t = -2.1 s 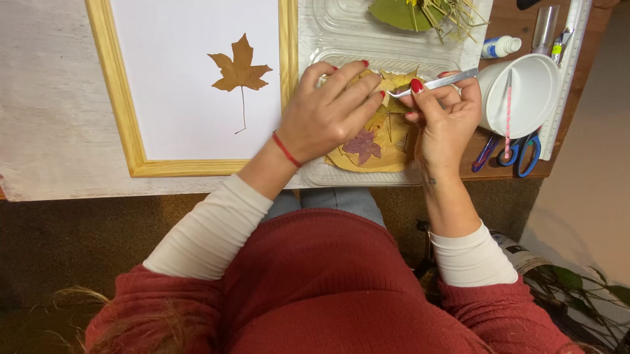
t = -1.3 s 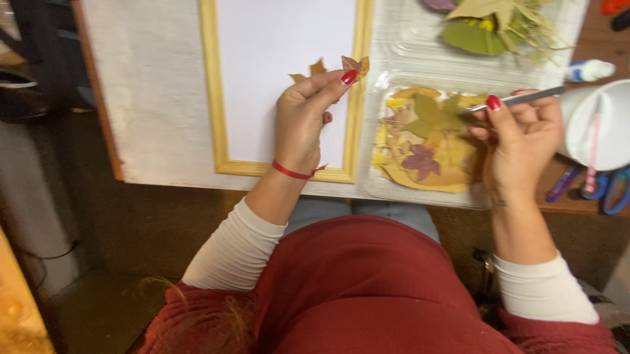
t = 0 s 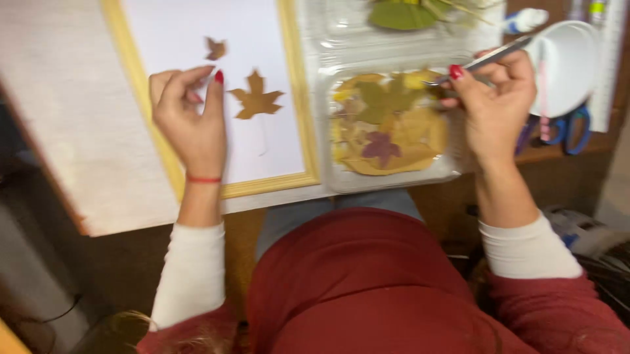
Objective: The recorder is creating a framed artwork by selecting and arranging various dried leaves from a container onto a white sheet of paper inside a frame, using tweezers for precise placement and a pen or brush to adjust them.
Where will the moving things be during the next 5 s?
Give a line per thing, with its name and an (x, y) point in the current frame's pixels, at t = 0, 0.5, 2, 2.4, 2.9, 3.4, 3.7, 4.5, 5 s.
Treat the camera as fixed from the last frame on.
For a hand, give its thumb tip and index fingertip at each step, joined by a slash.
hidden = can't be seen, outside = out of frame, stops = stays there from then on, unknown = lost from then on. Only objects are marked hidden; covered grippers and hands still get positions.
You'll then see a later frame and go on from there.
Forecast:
metal tweezers: (482, 61) (449, 79) (259, 125) (245, 119) (271, 125) (427, 104) (427, 103) (428, 106) (475, 114)
large green maple leaf: (386, 98) (386, 98) (219, 137) (208, 136) (211, 142) stops
purple maple leaf with tan underside: (381, 148) (381, 148) (381, 148) (381, 148) (381, 148) (381, 148) (381, 148) (381, 148) (393, 127)
left hand: (220, 82)/(211, 72) (362, 142)/(363, 134) (192, 184)/(186, 176) (219, 176)/(204, 161) (236, 180)/(207, 161) (354, 219)/(345, 173) (369, 211)/(361, 160) (377, 201)/(367, 162) (372, 196)/(364, 167)
right hand: (462, 69)/(483, 61) (432, 91)/(452, 75) (249, 136)/(259, 121) (236, 131)/(244, 116) (264, 146)/(271, 126) (414, 113)/(433, 107) (409, 114)/(428, 106) (414, 117)/(427, 104) (451, 116)/(473, 116)

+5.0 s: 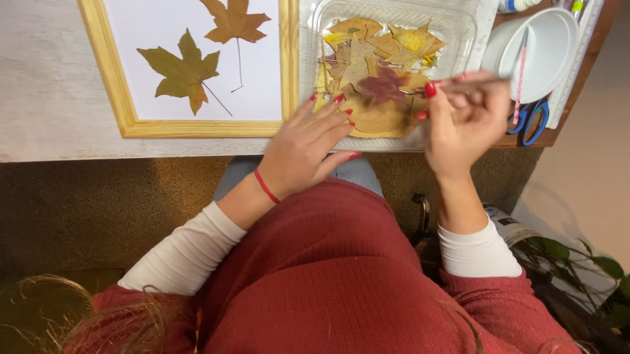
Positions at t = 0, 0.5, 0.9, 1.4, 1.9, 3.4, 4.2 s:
metal tweezers: (463, 85) (400, 197) (490, 165) (431, 98) (377, 76) hidden (436, 68)
purple maple leaf with tan underside: (384, 87) (371, 129) (360, 119) (339, 113) (290, 85) (141, 5) (141, 5)
left hand: (351, 159)/(347, 126) (346, 127)/(363, 137) (339, 126)/(346, 138) (322, 122)/(325, 137) (263, 116)/(275, 108) (134, 53)/(113, 5) (323, 126)/(331, 111)
right hand: (439, 85)/(461, 86) (395, 183)/(392, 194) (444, 139)/(474, 141) (410, 104)/(427, 89) (345, 82)/(369, 70) (281, 38)/(289, 38) (424, 82)/(436, 60)

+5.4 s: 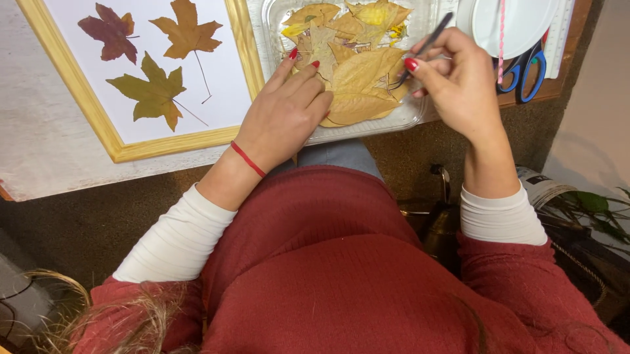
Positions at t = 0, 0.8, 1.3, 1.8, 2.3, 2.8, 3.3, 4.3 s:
metal tweezers: (423, 49) (385, 55) hidden hidden (389, 11) (383, 20) (406, 31) hidden
long yellow oval leaf: (359, 108) (375, 120) hidden hidden hidden hidden hidden hidden
pointed yellow oval leaf: (364, 71) (364, 71) (364, 71) (364, 71) (364, 71) (364, 71) (369, 93) hidden
left hand: (322, 109)/(322, 99) (260, 93)/(259, 84) (227, 99)/(224, 90) (293, 120)/(287, 110) (332, 143)/(311, 123) (332, 144)/(309, 123) (329, 146)/(308, 122) (314, 148)/(290, 127)
right hand: (413, 60)/(417, 51) (384, 76)/(377, 69) unknown

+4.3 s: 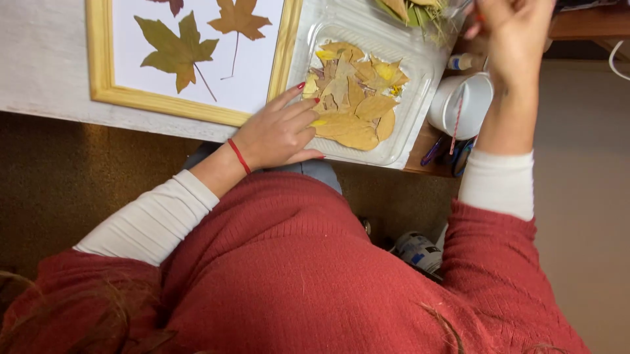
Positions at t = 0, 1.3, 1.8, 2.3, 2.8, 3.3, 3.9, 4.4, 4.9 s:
metal tweezers: hidden (392, 90) (389, 84) (386, 78) (384, 72) (381, 72) (355, 86) (353, 86) (357, 89)
yellow oval leaf: (345, 128) (347, 123) (454, 38) hidden hidden hidden hidden hidden hidden
left hand: (320, 157)/(303, 135) (317, 153)/(303, 124) (310, 139)/(299, 126) (312, 135)/(303, 123) (320, 125)/(307, 113) (314, 109)/(306, 115) (320, 107)/(317, 105) (322, 108)/(311, 115) (332, 125)/(332, 106)

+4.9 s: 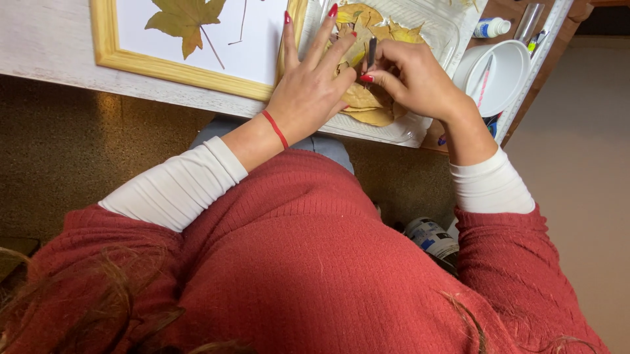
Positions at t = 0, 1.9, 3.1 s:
metal tweezers: (370, 61) (442, 48) (413, 56)
left hand: (342, 101)/(343, 80) (392, 50)/(385, 40) (371, 94)/(376, 71)
right hand: (369, 75)/(378, 67) (429, 64)/(429, 50) (413, 76)/(418, 58)

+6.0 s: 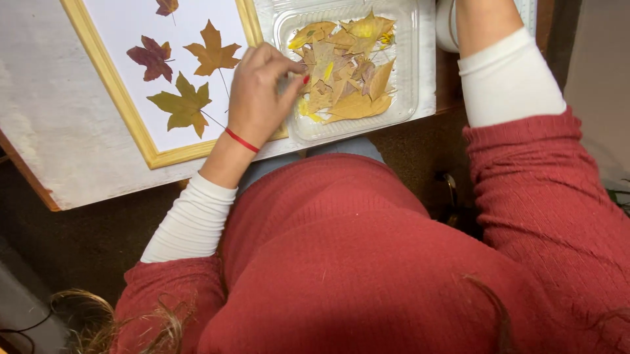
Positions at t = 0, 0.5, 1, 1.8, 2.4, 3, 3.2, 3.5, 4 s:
metal tweezers: hidden hidden outside (387, 65) (440, 50) (456, 55) (468, 51) (466, 58) (471, 45)
small orange-tan oval leaf: (380, 81) (380, 81) (380, 81) (382, 88) (399, 78) (417, 74) (430, 67) (429, 72) (433, 57)
rounded golden oval leaf: (356, 106) (356, 106) (356, 106) (356, 106) (356, 106) (365, 91) (370, 85) (376, 84) (382, 83)
left hand: (301, 79)/(298, 72) (342, 121)/(333, 103) (339, 116)/(335, 94) (342, 114)/(335, 103) (344, 109)/(341, 86) (347, 105)/(344, 96) (349, 103)/(347, 97) (357, 98)/(356, 92) (362, 98)/(361, 92)

